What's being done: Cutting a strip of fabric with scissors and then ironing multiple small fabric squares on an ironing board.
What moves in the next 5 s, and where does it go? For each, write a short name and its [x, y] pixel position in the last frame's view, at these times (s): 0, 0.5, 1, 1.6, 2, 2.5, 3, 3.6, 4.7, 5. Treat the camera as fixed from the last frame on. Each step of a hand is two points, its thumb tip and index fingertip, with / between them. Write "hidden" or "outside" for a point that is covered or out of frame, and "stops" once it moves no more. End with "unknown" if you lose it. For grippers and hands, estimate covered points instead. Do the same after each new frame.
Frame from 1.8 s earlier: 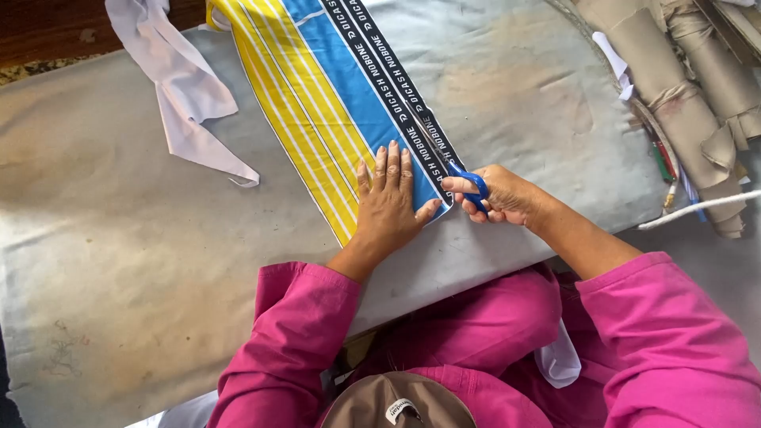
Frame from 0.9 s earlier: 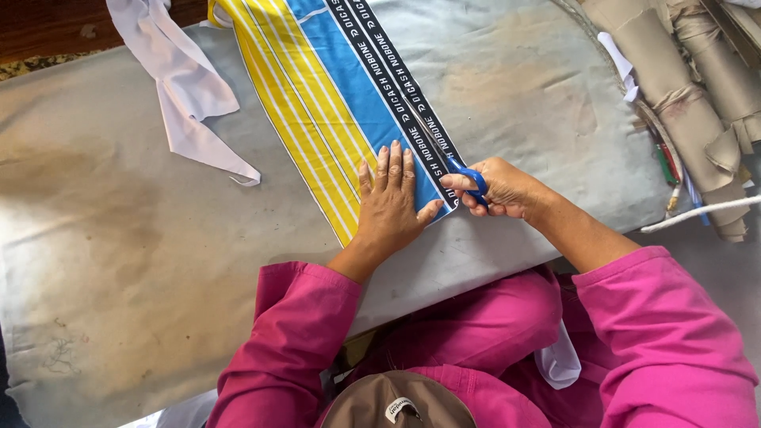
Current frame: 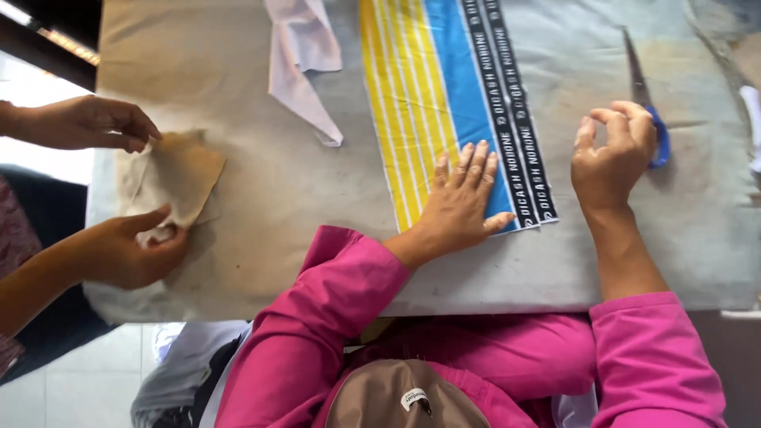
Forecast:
left hand: [513, 216]/[495, 156] [513, 215]/[495, 155] [516, 213]/[495, 156] [515, 213]/[497, 156] [502, 210]/[489, 155] [395, 284]/[371, 238] [393, 287]/[371, 246] [409, 276]/[375, 228] [560, 188]/[548, 144] [550, 189]/[547, 144]
right hand: [592, 121]/[594, 116] [562, 88]/[564, 104] [559, 100]/[559, 100] [559, 99]/[560, 100] [568, 96]/[567, 99] [566, 142]/[583, 121] [565, 226]/[594, 190] [590, 190]/[633, 157] [592, 134]/[637, 95] [568, 185]/[610, 157]

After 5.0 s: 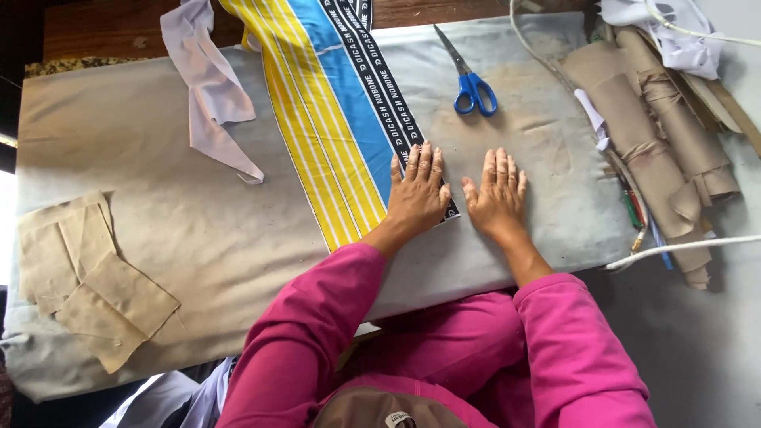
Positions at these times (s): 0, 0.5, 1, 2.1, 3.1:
right hand: [463, 182]/[491, 154] [459, 177]/[488, 150] [459, 160]/[495, 131] [447, 47]/[466, 32] [463, 79]/[467, 65]

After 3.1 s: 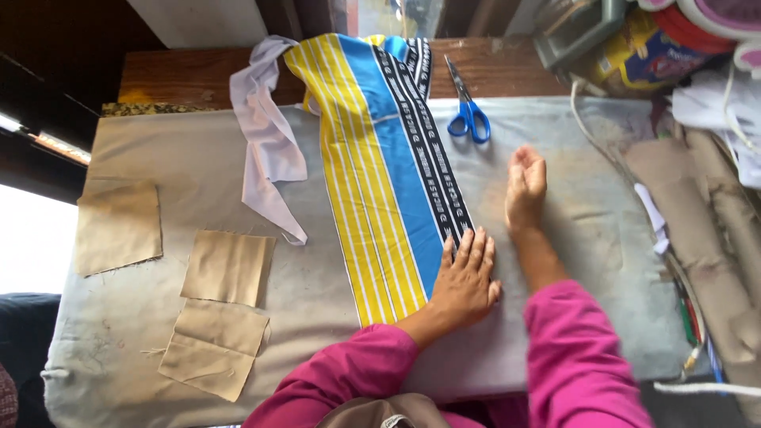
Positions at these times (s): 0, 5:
left hand: [500, 285]/[491, 241] [519, 280]/[516, 236]

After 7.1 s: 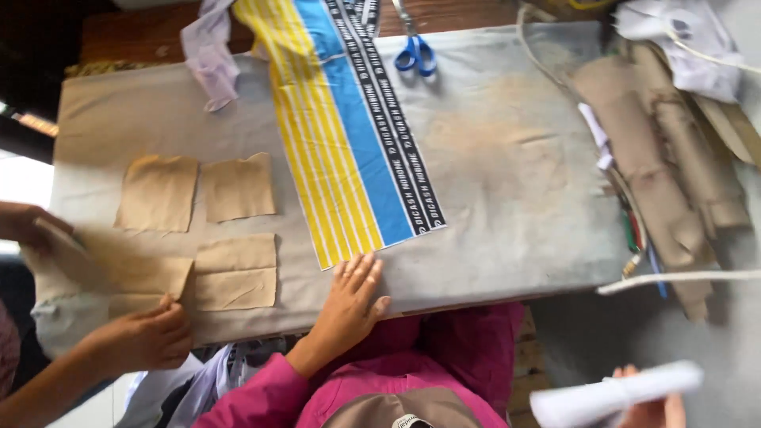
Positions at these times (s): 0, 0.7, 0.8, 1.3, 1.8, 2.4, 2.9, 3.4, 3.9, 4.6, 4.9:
yellow, blue and black striped fabric: [345, 131] [345, 131] [338, 129] [310, 117] stops
tied white fabric roll: [616, 394] [420, 197] [419, 198] [453, 146] [456, 144] [442, 131] [442, 129] [445, 139] stops
grey electric iron: [512, 3] [512, 3] [512, 3] [512, 3] outside [524, 51] [525, 169] [518, 166] stops
left hand: [388, 299]/[381, 264] [326, 121]/[304, 103] [301, 114]/[260, 100] [297, 80]/[289, 71] [458, 142]/[463, 130] [452, 157]/[450, 163] [449, 183]/[453, 175] [395, 316]/[393, 285] stops
right hand: [673, 389]/[654, 376] [426, 149]/[428, 147] [406, 157]/[427, 139] [465, 49]/[477, 40] outside [519, 3]/outside [512, 158]/[540, 125] [505, 158]/[538, 129] [505, 170]/[538, 116] [509, 159]/[555, 109] [509, 157]/[555, 109]

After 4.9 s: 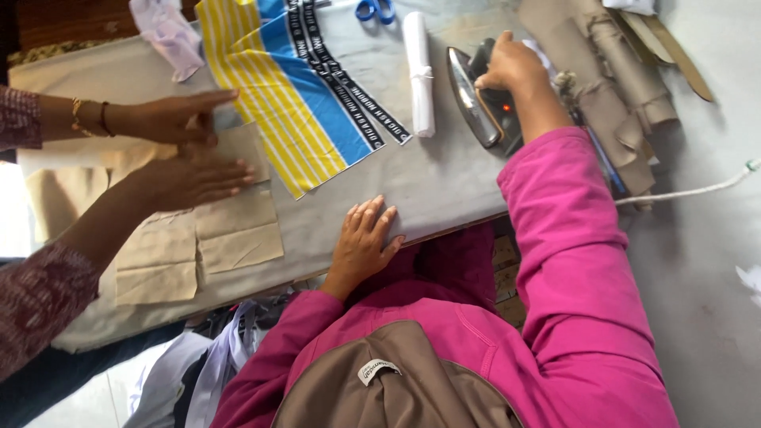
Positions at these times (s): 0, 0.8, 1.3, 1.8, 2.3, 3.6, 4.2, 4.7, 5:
yellow, blue and black striped fabric: [291, 83] [291, 83] [291, 83] [291, 83] [291, 83] [291, 83] [291, 83] [294, 98] [269, 62]
tied white fabric roll: [419, 75] [419, 75] [419, 75] [419, 75] [419, 75] [419, 75] [417, 73] [458, 76] [458, 76]
grey electric iron: [485, 97] [485, 96] [486, 97] [485, 95] [485, 97] outside [507, 1] stops
left hand: [402, 238]/[394, 210] [402, 237]/[395, 208] [401, 235]/[394, 207] [401, 234]/[394, 207] [401, 235]/[394, 208] [401, 237]/[392, 210] [293, 147]/[296, 139] [226, 93]/[216, 92] [220, 79]/[203, 54]
right hand: [477, 87]/[511, 37] [476, 91]/[511, 30] [469, 72]/[503, 44] [475, 83]/[496, 68] [476, 94]/[513, 30] outside [406, 101]/[426, 70] [411, 103]/[412, 95] [322, 44]/[322, 36]

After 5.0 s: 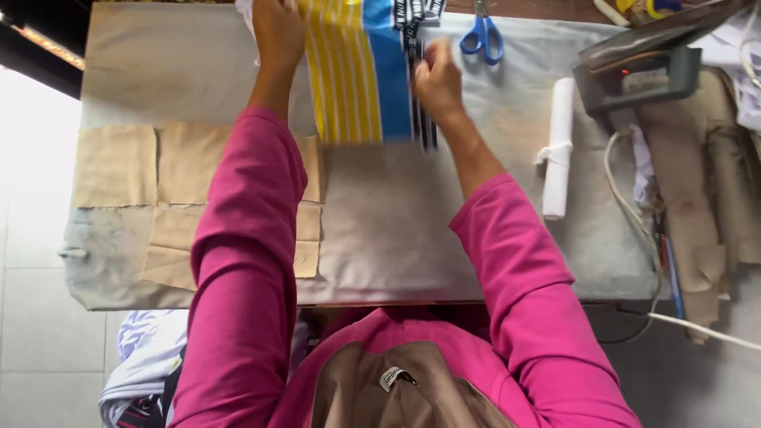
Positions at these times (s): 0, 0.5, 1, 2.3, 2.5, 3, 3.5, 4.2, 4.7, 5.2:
tan fabric square: [309, 166] [309, 166] [294, 159] [456, 118] [472, 117] [482, 110] [483, 115] [475, 124] stops
creased tan fabric square: [308, 240] [308, 240] [308, 240] [308, 240] [308, 240] [308, 240] [308, 240] [291, 248] [455, 194] [476, 200]
left hand: [305, 65]/[296, 34] [247, 180]/[250, 167] [321, 274]/[318, 260] [319, 282]/[322, 271] [318, 281]/[320, 271] [315, 284]/[319, 272] [321, 286]/[315, 279] [338, 275]/[331, 278] [253, 265]/[241, 262] [228, 260]/[225, 266]
right hand: [423, 62]/[426, 54] [351, 120]/[368, 120] [351, 131]/[342, 132] [490, 103]/[495, 100] [505, 102]/[510, 99] [473, 122]/[472, 130] [471, 126]/[473, 136] [330, 220]/[330, 213] [490, 176]/[492, 164] [495, 183]/[511, 160]

